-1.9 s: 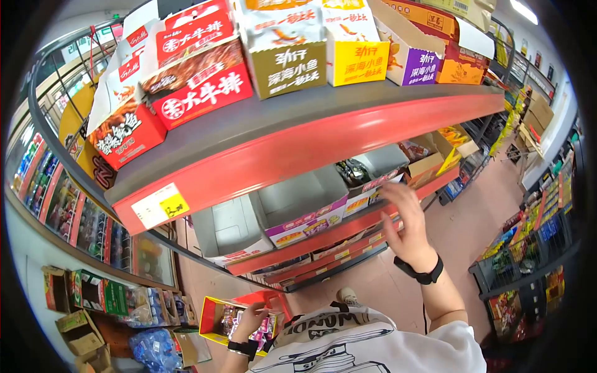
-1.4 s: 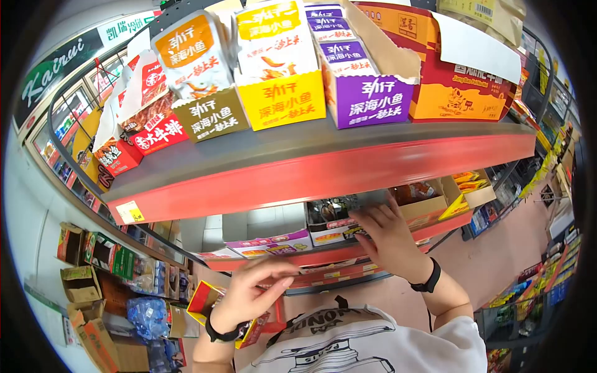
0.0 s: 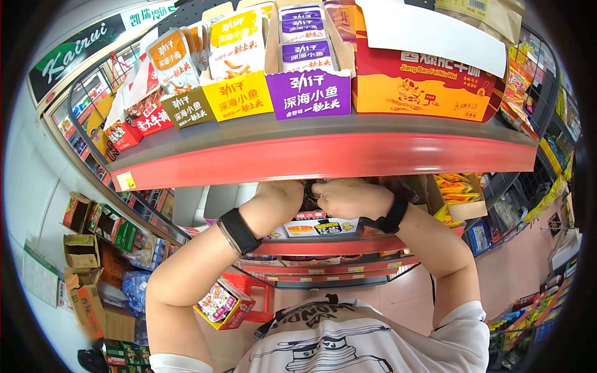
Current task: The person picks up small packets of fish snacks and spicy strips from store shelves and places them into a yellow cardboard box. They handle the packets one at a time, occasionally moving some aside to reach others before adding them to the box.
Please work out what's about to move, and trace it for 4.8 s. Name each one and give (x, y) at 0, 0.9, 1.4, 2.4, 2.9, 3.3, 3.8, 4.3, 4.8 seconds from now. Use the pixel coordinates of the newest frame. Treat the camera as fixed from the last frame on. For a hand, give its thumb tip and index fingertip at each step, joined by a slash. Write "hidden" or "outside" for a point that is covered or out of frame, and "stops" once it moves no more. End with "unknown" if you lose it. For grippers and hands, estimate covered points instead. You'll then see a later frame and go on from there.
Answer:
black and white snack packets: (309, 191) (312, 186) (311, 179) (285, 189) (165, 277) (177, 310) (182, 314) (193, 305) (199, 287)
black and white snack packets: (320, 189) (328, 183) (329, 178) (334, 180) (241, 266) (224, 296) (208, 286) stops
left hand: (292, 193)/(291, 192) (311, 195)/(314, 184) (311, 198)/(317, 195) (271, 190)/(275, 175) (160, 296)/(158, 283) (179, 316)/(178, 312) (187, 323)/(186, 318) (196, 314)/(196, 308) (202, 294)/(201, 289)
right hand: (325, 201)/(329, 200) (325, 203)/(329, 203) (331, 205)/(335, 202) (346, 175)/(344, 163) (243, 282)/(235, 275) (218, 296)/(213, 294) (212, 291)/(205, 286) (214, 290)/(213, 285) (258, 300)/(261, 297)

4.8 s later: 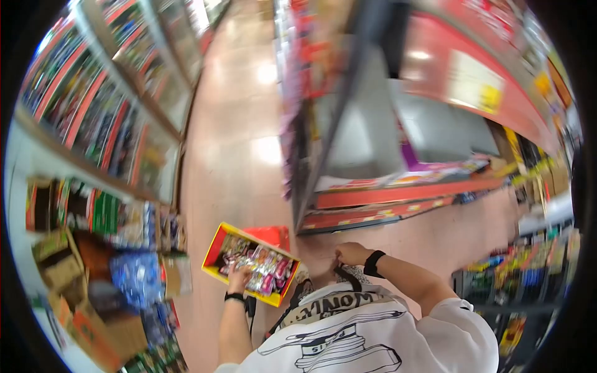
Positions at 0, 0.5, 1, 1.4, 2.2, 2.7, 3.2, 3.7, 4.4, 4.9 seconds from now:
clear packets of red spicy strips: hidden hidden (491, 145) (491, 145) (491, 145) (484, 146) (472, 139) (513, 149) (505, 169) (487, 187)
left hand: (248, 267)/(240, 260) (266, 267)/(265, 262) (354, 246)/(353, 240) (468, 217)/(469, 208) (512, 178)/(515, 166) (492, 182)/(493, 166) (492, 186)/(494, 168) (515, 175)/(516, 148) (514, 193)/(503, 165) (500, 212)/(487, 184)
right hand: (340, 257)/(338, 253) (371, 250)/(370, 245) (501, 182)/(509, 169) (492, 167)/(492, 167) (502, 172)/(503, 164) (491, 134)/(488, 121) (476, 148)/(473, 122) (516, 135)/(512, 123) (495, 142)/(487, 121) (474, 141)/(473, 130)

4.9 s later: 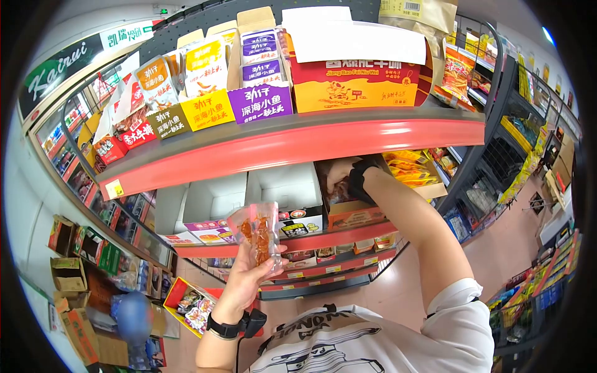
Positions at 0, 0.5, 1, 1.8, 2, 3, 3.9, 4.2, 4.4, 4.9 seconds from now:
clear packets of red spicy strips: (257, 235) (258, 237) (262, 231) (214, 298) (192, 312) (190, 315) (192, 311) (198, 306) stops
clear packets of red spicy strips: (340, 189) (337, 185) (350, 174) (215, 284) (196, 301) (193, 303) (207, 308) stops
left hand: (274, 261)/(263, 232) (274, 261)/(263, 234) (279, 253)/(269, 227) (230, 311)/(222, 288) (206, 322)/(198, 305) (199, 320)/(195, 316) (191, 303)/(193, 299) (205, 290)/(209, 283) (217, 291)/(227, 282) (347, 259)/(356, 224)
right hand: (324, 186)/(331, 174) (329, 179)/(336, 168) (375, 119)/(367, 116) (229, 280)/(219, 270) (204, 296)/(196, 288) (195, 311)/(196, 308) (228, 280)/(230, 273) (243, 268)/(243, 256) (315, 234)/(314, 218) (359, 163)/(348, 149)

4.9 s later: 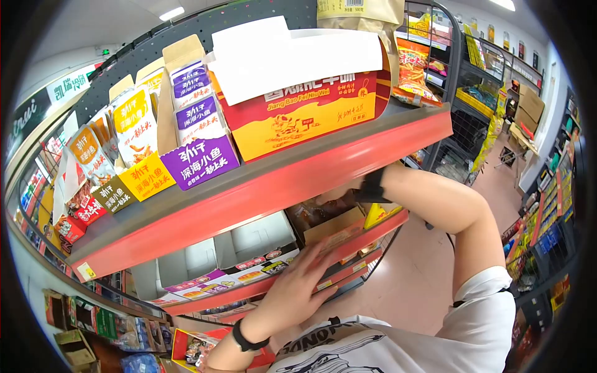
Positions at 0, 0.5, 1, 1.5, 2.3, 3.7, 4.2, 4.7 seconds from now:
clear packets of red spicy strips: (315, 213) (315, 213) (319, 215) (312, 218) (337, 193) (180, 366) (202, 360) (204, 359)
left hand: (336, 291)/(337, 255) (339, 268)/(330, 231) (339, 273)/(330, 232) (340, 274)/(330, 232) (343, 270)/(330, 230) (186, 369)/(191, 365) (204, 366)/(209, 365) (211, 366)/(211, 365)
right hand: (324, 188)/(309, 176) (315, 175)/(304, 164) (312, 182)/(302, 173) (320, 180)/(312, 171) (333, 164)/(325, 160) (184, 366)/(194, 368) (214, 354)/(216, 353) (218, 354)/(219, 350)

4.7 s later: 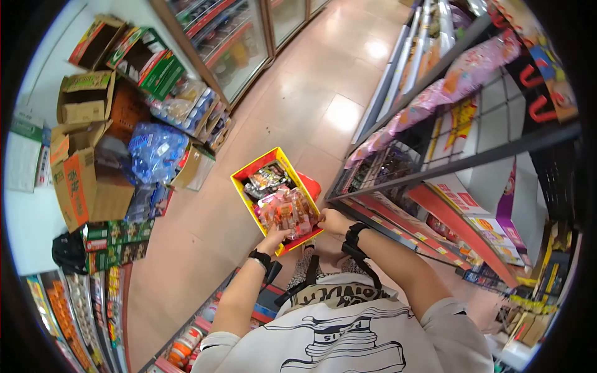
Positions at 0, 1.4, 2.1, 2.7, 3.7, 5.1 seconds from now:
yellow and orange snack packets: hidden (541, 273) (540, 273) (542, 280) (509, 292) (495, 290)
yellow and orange snack packets: hidden (548, 276) (548, 276) (548, 276) (548, 288) (548, 302)
left hand: (291, 230)/(281, 221) (470, 303)/(470, 295) (489, 294)/(489, 287) (507, 304)/(508, 297) (506, 301)/(509, 295) (495, 305)/(496, 295)
right hand: (319, 226)/(321, 221) (498, 319)/(500, 316) (537, 286)/(539, 283) (544, 293)/(546, 291) (544, 298)/(546, 294) unknown

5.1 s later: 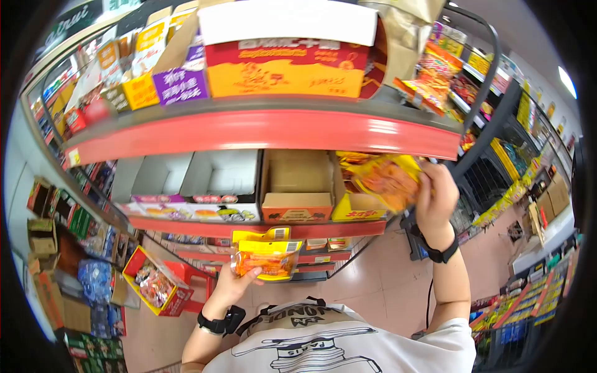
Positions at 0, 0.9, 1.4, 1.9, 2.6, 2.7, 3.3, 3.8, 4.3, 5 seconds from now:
yellow and orange snack packets: (266, 255) (179, 327) (145, 331) (139, 332) (135, 280) (137, 274) (141, 269) stops
yellow and orange snack packets: (389, 181) (198, 308) (156, 312) (143, 271) (139, 265) stops
left hand: (259, 268)/(260, 258) (168, 329)/(172, 320) (141, 334)/(142, 329) (135, 335)/(137, 334) (131, 281)/(132, 281) (133, 275)/(134, 275) (133, 280)/(132, 282) (131, 304)/(134, 301) (156, 280)/(159, 276) (304, 227)/(312, 216)
right hand: (424, 173)/(424, 170) (195, 295)/(194, 297) (154, 303)/(155, 305) (146, 268)/(145, 267) (147, 272)/(148, 272) (147, 271)/(148, 271) (153, 271)/(155, 273) (171, 274)/(172, 275) (222, 285)/(222, 280) (399, 203)/(400, 195)

